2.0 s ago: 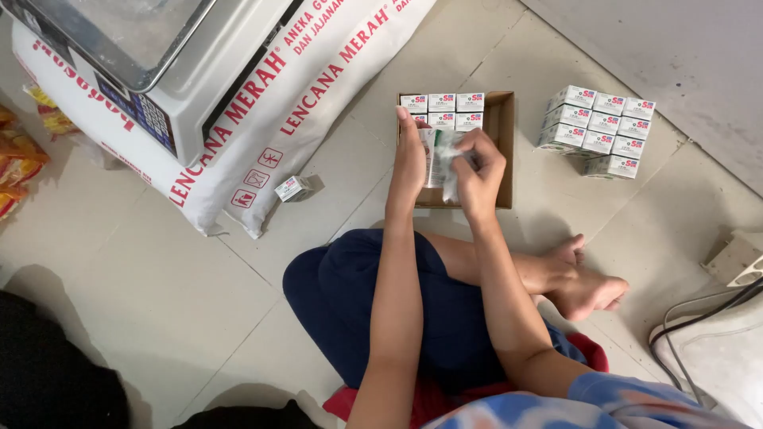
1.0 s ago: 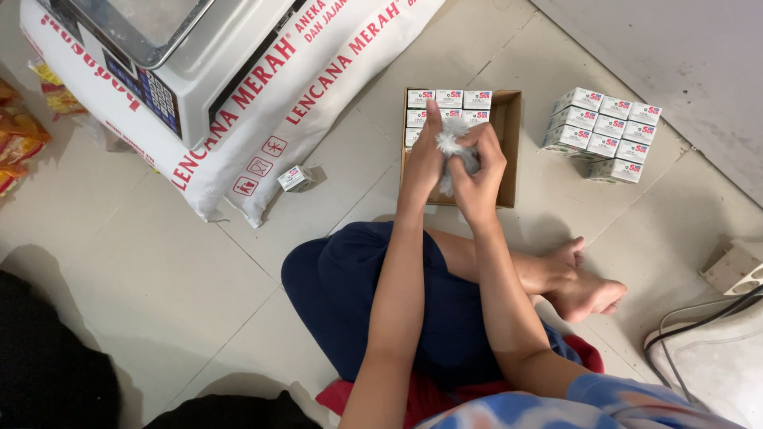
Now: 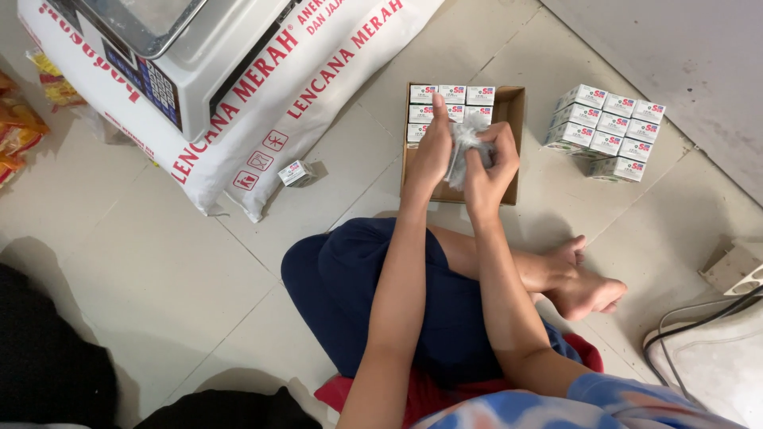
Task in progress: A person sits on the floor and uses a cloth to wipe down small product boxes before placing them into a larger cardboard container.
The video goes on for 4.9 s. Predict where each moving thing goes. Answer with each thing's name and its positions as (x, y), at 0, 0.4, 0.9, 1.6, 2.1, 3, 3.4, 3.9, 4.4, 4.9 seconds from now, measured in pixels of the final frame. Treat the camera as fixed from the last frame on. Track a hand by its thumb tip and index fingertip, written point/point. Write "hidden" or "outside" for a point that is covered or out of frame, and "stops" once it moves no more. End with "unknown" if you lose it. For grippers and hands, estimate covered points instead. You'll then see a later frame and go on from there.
small white and green product box: (455, 155) (450, 152) (443, 149) (445, 153) (454, 152) (442, 125) (428, 127) (434, 121) (433, 139) (424, 126)
fluffy pale grey cloth: (471, 143) (465, 147) (465, 144) (462, 142) (474, 142) (446, 152) (457, 149) (465, 139) (454, 148) (425, 168)
left hand: (436, 91)/(446, 100) (445, 91)/(455, 104) (433, 79)/(447, 96) (432, 93)/(468, 110) (438, 94)/(443, 95) (420, 89)/(434, 111) (432, 91)/(421, 98) (422, 86)/(418, 118) (432, 95)/(423, 137) (406, 90)/(419, 128)
right hand: (478, 155)/(476, 145) (468, 159)/(466, 151) (469, 154)/(471, 144) (468, 147)/(470, 145) (475, 146)/(478, 148) (453, 159)/(455, 154) (462, 158)/(469, 156) (472, 143)/(483, 138) (460, 154)/(462, 150) (431, 170)/(418, 166)

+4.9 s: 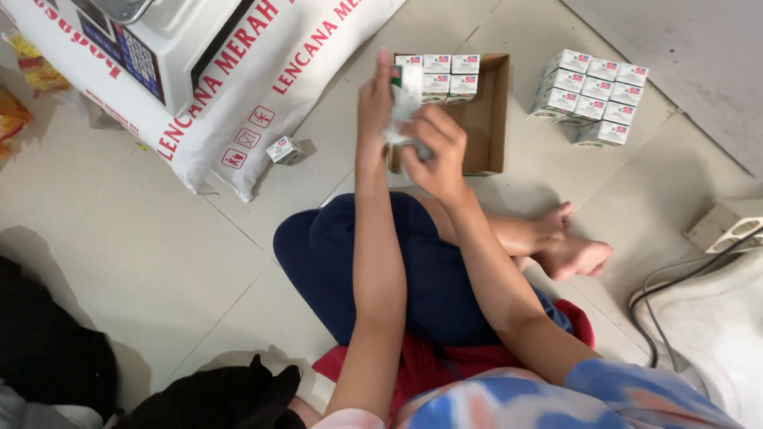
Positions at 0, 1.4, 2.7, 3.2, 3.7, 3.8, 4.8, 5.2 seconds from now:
small white and green product box: (405, 93) (486, 190) (462, 163) (447, 142) (437, 147) (438, 150) (428, 123) (433, 140)
fluffy pale grey cloth: (408, 135) (470, 240) (468, 125) (452, 159) (459, 138) (453, 127) (455, 161) (444, 140)
left hand: (384, 56)/(402, 96) (474, 152)/(481, 141) (453, 123)/(475, 127) (425, 117)/(446, 122) (422, 125)/(452, 141) (434, 129)/(451, 141) (438, 123)/(439, 108) (455, 161)/(438, 126)
right hand: (414, 136)/(400, 132) (481, 254)/(466, 257) (475, 139)/(468, 135) (454, 178)/(451, 180) (458, 143)/(455, 135) (462, 138)/(453, 132) (459, 158)/(456, 151) (447, 146)/(434, 148)

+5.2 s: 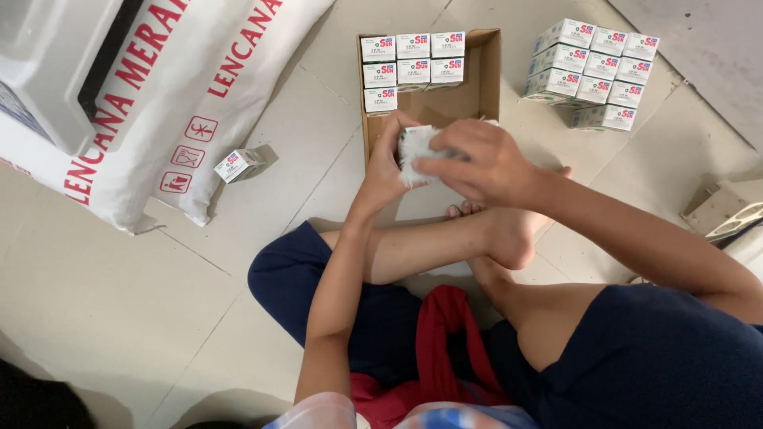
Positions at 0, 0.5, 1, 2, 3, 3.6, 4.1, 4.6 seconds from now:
small white and green product box: (415, 149) (426, 156) (422, 156) (421, 137) (431, 107) (418, 110) (421, 113) (420, 119)
fluffy pale grey cloth: (429, 155) (439, 134) (442, 136) (450, 140) (468, 109) (444, 129) (451, 114) (450, 114)
left hand: (442, 175)/(419, 131) (446, 176)/(434, 134) (446, 182)/(435, 135) (444, 158)/(426, 117) (446, 145)/(439, 83) (439, 142)/(434, 86) (445, 147)/(436, 89) (444, 152)/(435, 97)
right hand: (433, 162)/(418, 166) (450, 140)/(431, 132) (452, 133)/(439, 129) (456, 137)/(441, 127) (474, 96)/(458, 90) (456, 128)/(439, 118) (462, 113)/(448, 102) (457, 111)/(440, 100)

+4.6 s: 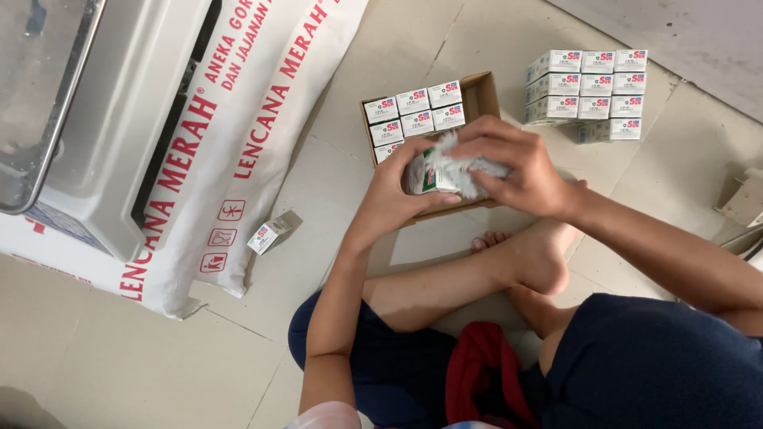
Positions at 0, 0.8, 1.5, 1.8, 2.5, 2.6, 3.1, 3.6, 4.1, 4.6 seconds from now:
small white and green product box: (432, 173) (423, 168) (438, 173) (429, 172) (440, 162) (440, 163) (446, 172) (448, 171) (446, 174) (430, 167)
fluffy pale grey cloth: (460, 166) (443, 171) (453, 154) (448, 153) (477, 164) (476, 166) (494, 151) (485, 170) (480, 178) (469, 160)
left hand: (461, 200)/(442, 150) (458, 199)/(441, 146) (462, 200)/(446, 148) (463, 195)/(439, 145) (463, 192)/(445, 145) (463, 193)/(446, 145) (471, 200)/(458, 152) (476, 200)/(460, 152) (474, 202)/(461, 154) (458, 199)/(442, 148)
right hand: (467, 162)/(449, 155) (461, 170)/(435, 179) (466, 169)/(446, 172) (457, 173)/(444, 157) (478, 174)/(472, 168) (465, 176)/(470, 169) (479, 173)/(462, 166) (488, 168)/(466, 157) (495, 177)/(475, 168) (472, 155)/(466, 153)

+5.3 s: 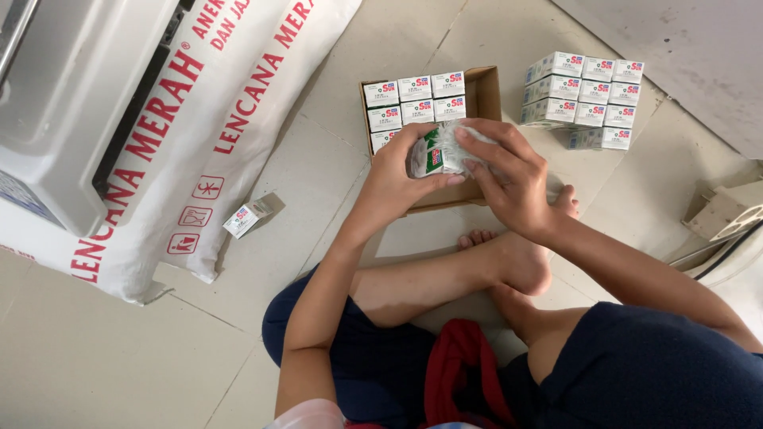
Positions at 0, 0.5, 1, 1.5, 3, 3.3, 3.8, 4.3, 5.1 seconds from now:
small white and green product box: (435, 154) (437, 158) (430, 157) (437, 164) (425, 148) (429, 154) (428, 156) (448, 176) (460, 183)
fluffy pale grey cloth: (465, 147) (465, 145) (460, 159) (461, 147) (447, 168) (455, 155) (453, 161) (474, 157) (480, 217)
left hand: (465, 181)/(441, 131) (462, 188)/(444, 135) (460, 191)/(443, 136) (463, 194)/(445, 141) (447, 175)/(435, 127) (462, 186)/(447, 131) (455, 184)/(445, 133) (467, 208)/(453, 147) (480, 221)/(479, 161)
right hand: (470, 154)/(458, 134) (479, 150)/(458, 140) (475, 156)/(450, 156) (484, 154)/(453, 155) (472, 168)/(438, 170) (479, 159)/(445, 162) (484, 166)/(449, 172) (507, 166)/(468, 165) (511, 217)/(466, 228)

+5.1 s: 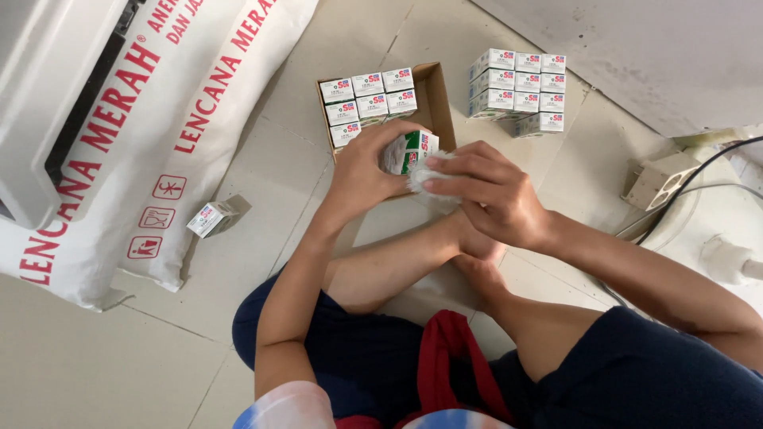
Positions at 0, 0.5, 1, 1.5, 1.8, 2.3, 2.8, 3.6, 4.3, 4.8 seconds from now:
small white and green product box: (414, 151) (420, 162) (425, 147) (423, 135) (417, 120) (424, 127) (406, 114) (411, 134) (418, 143) (405, 133)
fluffy pale grey cloth: (433, 178) (446, 154) (453, 142) (461, 124) (452, 109) (442, 93) (426, 131) (425, 109) (429, 112) (428, 134)
left hand: (435, 185)/(428, 130) (447, 195)/(431, 142) (458, 180)/(437, 125) (459, 156)/(435, 109) (451, 138)/(426, 98) (447, 148)/(420, 105) (434, 146)/(412, 94) (432, 151)/(408, 104) (436, 156)/(419, 113) (434, 155)/(418, 110)
right hand: (461, 176)/(420, 186) (474, 161)/(438, 162) (482, 147)/(445, 147) (495, 133)/(454, 109) (487, 102)/(442, 100) (470, 90)/(442, 87) (463, 132)/(431, 129) (451, 110)/(422, 101) (457, 118)/(429, 107) (456, 132)/(426, 129)

